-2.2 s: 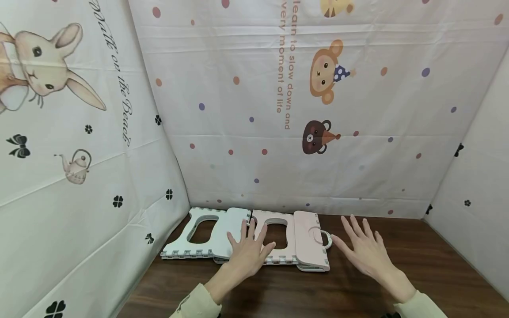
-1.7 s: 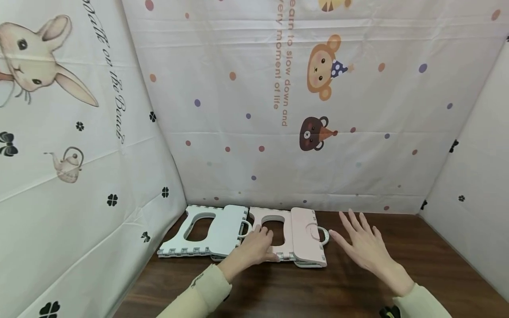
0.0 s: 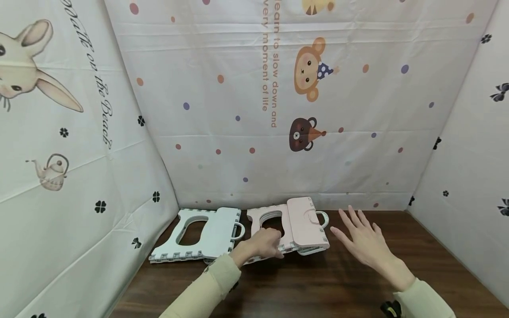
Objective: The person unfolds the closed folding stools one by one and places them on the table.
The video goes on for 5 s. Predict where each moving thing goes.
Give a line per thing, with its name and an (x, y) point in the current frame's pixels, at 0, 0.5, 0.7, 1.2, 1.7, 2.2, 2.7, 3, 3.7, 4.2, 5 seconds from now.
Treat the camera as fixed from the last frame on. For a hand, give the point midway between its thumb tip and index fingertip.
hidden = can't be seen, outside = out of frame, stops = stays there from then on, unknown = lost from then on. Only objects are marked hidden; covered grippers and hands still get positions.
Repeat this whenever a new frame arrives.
pink folding stool: (286, 230) (291, 223) (292, 221) (300, 218) (310, 217) (319, 215) (326, 215) (330, 213) (338, 214) stops
left hand: (282, 255) (287, 250) (289, 249) (298, 247) (310, 247) (324, 243) (332, 243) (336, 242) (346, 244) (351, 245) (333, 242)

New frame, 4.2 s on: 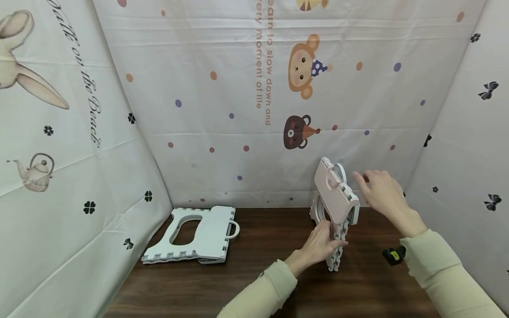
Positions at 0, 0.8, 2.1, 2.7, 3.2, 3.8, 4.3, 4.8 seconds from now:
left hand: (345, 241) (327, 239) (312, 238) (342, 235) (342, 237) (338, 238) (330, 238) (328, 237)
right hand: (363, 181) (349, 180) (348, 180) (348, 176) unknown

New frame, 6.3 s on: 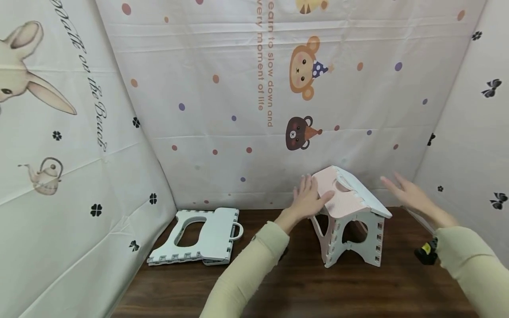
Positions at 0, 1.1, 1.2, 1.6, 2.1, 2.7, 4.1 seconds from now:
pink folding stool: (350, 216) (348, 214) (348, 216) (348, 217) (355, 219) (378, 220) (391, 219)
left hand: (327, 185) (346, 190) (346, 191) (346, 193) (324, 182) (282, 196) (204, 247)
right hand: (393, 178) (359, 184) (357, 186) (354, 188) (363, 188) (388, 190) (377, 182)

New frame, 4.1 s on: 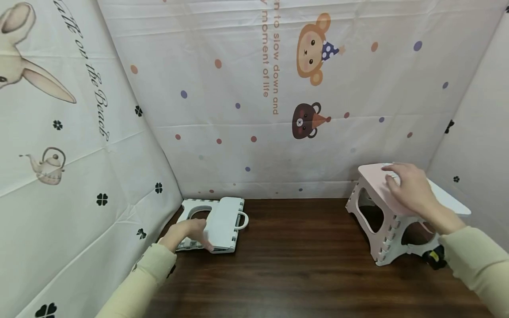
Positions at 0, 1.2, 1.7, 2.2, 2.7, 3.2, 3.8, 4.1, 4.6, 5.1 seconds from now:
light blue folding stool: (204, 225) (205, 224) (209, 220) (211, 217) (215, 213) (219, 208) (224, 205) (231, 204) (244, 204) (260, 200)
left hand: (209, 237) (197, 246) (203, 243) (204, 239) (210, 233) (211, 227) (218, 225) (225, 225) (239, 226) (256, 221)
right hand: (389, 174) (345, 236) (349, 238) (349, 238) (350, 238) (351, 236) (350, 233) (350, 232) (349, 224) (344, 192)

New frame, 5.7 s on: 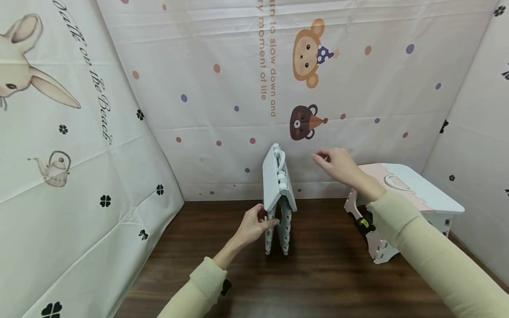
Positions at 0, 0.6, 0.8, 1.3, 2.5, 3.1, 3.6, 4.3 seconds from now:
light blue folding stool: (278, 199) (287, 201) stops
left hand: (276, 218) (287, 218) (288, 221) (289, 221) (289, 222) (268, 233) (274, 229) (289, 224)
right hand: (316, 159) (291, 161) (291, 164) (293, 167) (293, 168) (294, 167) (309, 172) (295, 230)

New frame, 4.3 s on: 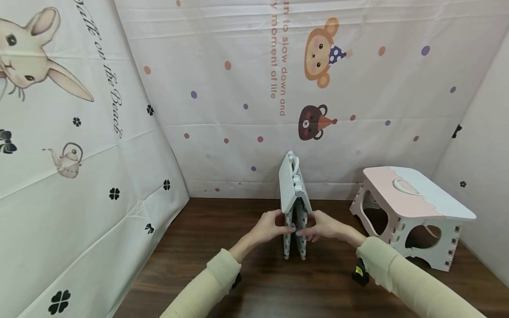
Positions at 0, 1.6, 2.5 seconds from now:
light blue folding stool: (294, 204) (303, 214) hidden
left hand: (295, 224) (274, 174) unknown
right hand: (301, 230) (327, 173) unknown

